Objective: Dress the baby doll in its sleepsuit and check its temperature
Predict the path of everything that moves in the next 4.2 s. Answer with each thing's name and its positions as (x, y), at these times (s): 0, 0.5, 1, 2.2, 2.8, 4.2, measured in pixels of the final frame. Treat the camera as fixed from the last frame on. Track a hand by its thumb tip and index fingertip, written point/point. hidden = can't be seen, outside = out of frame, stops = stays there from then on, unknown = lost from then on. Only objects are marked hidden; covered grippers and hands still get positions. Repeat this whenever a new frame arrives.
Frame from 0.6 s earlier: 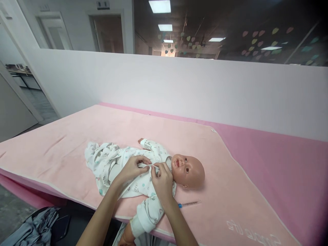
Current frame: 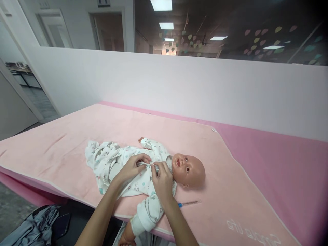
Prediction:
left hand: (148, 164)/(152, 160) (145, 164)/(148, 160) (136, 172)/(138, 163) (133, 167)/(136, 160) (127, 170)/(138, 162) (134, 162)/(135, 159)
right hand: (153, 165)/(152, 165) (152, 167)/(152, 159) (137, 170)/(137, 164) (138, 165)/(138, 166) (139, 165)/(138, 165) (151, 178)/(147, 172)

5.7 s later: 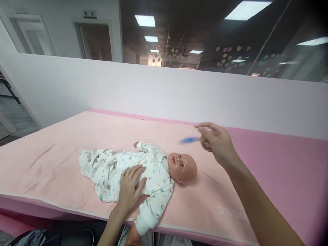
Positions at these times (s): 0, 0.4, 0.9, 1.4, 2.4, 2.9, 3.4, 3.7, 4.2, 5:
glass thermometer with blue end: (194, 139) (190, 151) (194, 159) (185, 202) (184, 199) (186, 189) stops
left hand: (143, 179)/(146, 169) (143, 178)/(146, 169) (144, 178)/(146, 169) (157, 165)/(159, 163) (156, 165)/(160, 167) (153, 166)/(159, 167) (156, 165)/(158, 161) (156, 166)/(159, 161) (156, 165)/(158, 167) (156, 166)/(157, 164)
right hand: (200, 129)/(197, 129) (198, 133)/(194, 133) (200, 144)/(198, 143) (199, 191)/(194, 187) (194, 182)/(197, 178) (167, 169)/(166, 163) (159, 167)/(157, 164) (159, 167)/(158, 164) (160, 167)/(157, 166) (160, 167)/(158, 167)

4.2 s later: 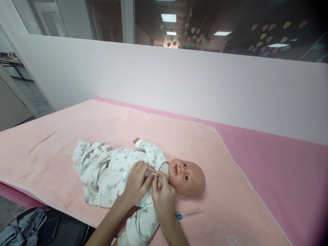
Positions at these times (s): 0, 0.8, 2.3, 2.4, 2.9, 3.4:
left hand: (153, 172)/(155, 174) (153, 173)/(155, 170) (135, 173)/(138, 174) (134, 173)/(138, 174) (134, 174)/(138, 176) (124, 176)/(128, 172)
right hand: (157, 176)/(155, 173) (157, 176)/(155, 174) (141, 178)/(141, 172) (141, 178)/(140, 171) (140, 177)/(140, 173) (143, 179)/(142, 175)

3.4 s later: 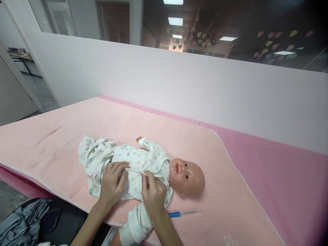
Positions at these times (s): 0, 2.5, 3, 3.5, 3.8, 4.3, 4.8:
glass thermometer with blue end: (183, 213) (183, 213) (182, 202) (180, 191) (164, 152) hidden hidden

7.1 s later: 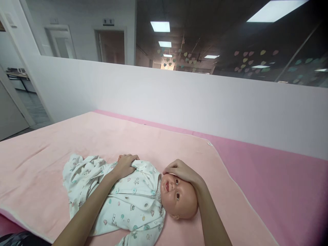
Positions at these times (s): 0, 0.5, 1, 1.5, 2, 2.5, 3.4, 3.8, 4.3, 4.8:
glass thermometer with blue end: hidden hidden hidden hidden (171, 143) (164, 156) outside stops
white patterned baby sleepsuit: (119, 195) (119, 194) (118, 194) (120, 195) (119, 194) (118, 194) (110, 195) (109, 196) (111, 195) (112, 193)
left hand: (133, 167)/(139, 164) (136, 164)/(142, 156) (149, 172)/(151, 168) (142, 164)/(146, 159) (143, 169)/(146, 169) (148, 188)/(151, 182) (147, 184)/(147, 185) (146, 183)/(145, 185) (147, 185)/(146, 189) (146, 188)/(147, 189)
right hand: (167, 170)/(169, 178) (168, 172)/(176, 176) (168, 171)/(176, 176) (155, 173)/(151, 178) (196, 149)/(192, 161) (191, 160)/(186, 171) outside (149, 212)/(145, 202) (146, 188)/(147, 185) (147, 188)/(147, 187)

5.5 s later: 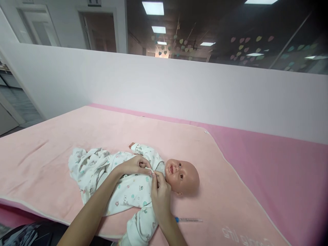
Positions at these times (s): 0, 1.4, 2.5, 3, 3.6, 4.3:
white patterned baby sleepsuit: (121, 180) (111, 179) (119, 189) (124, 186) (124, 185) (122, 188)
left hand: (151, 174)/(150, 173) (137, 176)/(142, 171) unknown
right hand: (154, 174)/(150, 174) (145, 181)/(142, 169) (136, 175)/(134, 174) (142, 172)/(139, 175) (141, 172)/(138, 171) (144, 176)/(138, 175)

